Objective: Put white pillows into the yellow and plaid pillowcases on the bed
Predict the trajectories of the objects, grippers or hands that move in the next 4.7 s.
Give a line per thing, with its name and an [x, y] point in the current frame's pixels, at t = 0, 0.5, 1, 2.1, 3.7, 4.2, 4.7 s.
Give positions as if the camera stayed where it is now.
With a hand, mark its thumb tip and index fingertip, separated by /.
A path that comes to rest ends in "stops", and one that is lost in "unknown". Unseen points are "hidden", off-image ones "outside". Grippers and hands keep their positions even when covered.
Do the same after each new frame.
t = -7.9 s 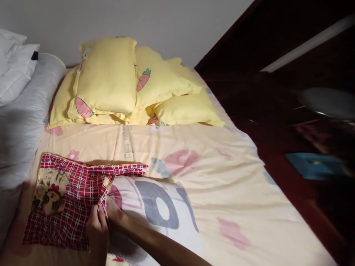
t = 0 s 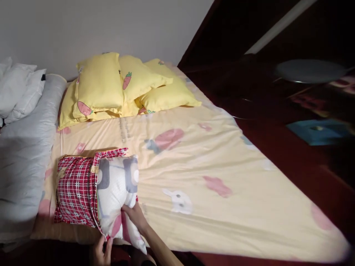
red plaid pillowcase: [79, 191] [85, 190] [86, 188] hidden outside outside [21, 235]
white patterned pillow: [118, 196] [127, 202] [127, 207] [125, 206] [39, 232] [59, 220] [63, 234]
left hand: [108, 237]/[111, 236] [105, 222]/[103, 230] [111, 199]/[113, 195] unknown
right hand: [122, 206]/[120, 196] [134, 198]/[136, 183] [125, 209]/[123, 196] [125, 189]/[121, 180] [94, 234]/[70, 204] [85, 200]/[82, 177] [55, 244]/[64, 201]

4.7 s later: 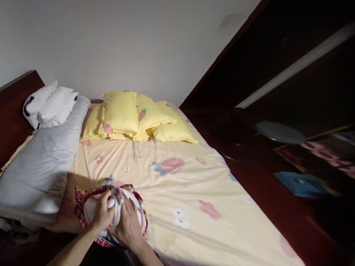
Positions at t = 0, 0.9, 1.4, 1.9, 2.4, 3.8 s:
red plaid pillowcase: [86, 207] [84, 215] [112, 208] [113, 209] [112, 202] [113, 195]
white patterned pillow: [115, 211] [110, 224] [115, 234] [119, 243] [117, 238] [137, 205]
left hand: [112, 205]/[114, 198] [111, 216]/[114, 217] [100, 204]/[103, 207] [99, 212]/[104, 207] [100, 195]/[103, 197] [111, 211]/[119, 209]
right hand: [107, 218]/[117, 190] [104, 229]/[114, 206] [117, 249]/[121, 227] [121, 260]/[124, 234] [121, 256]/[118, 226] [108, 207]/[105, 195]

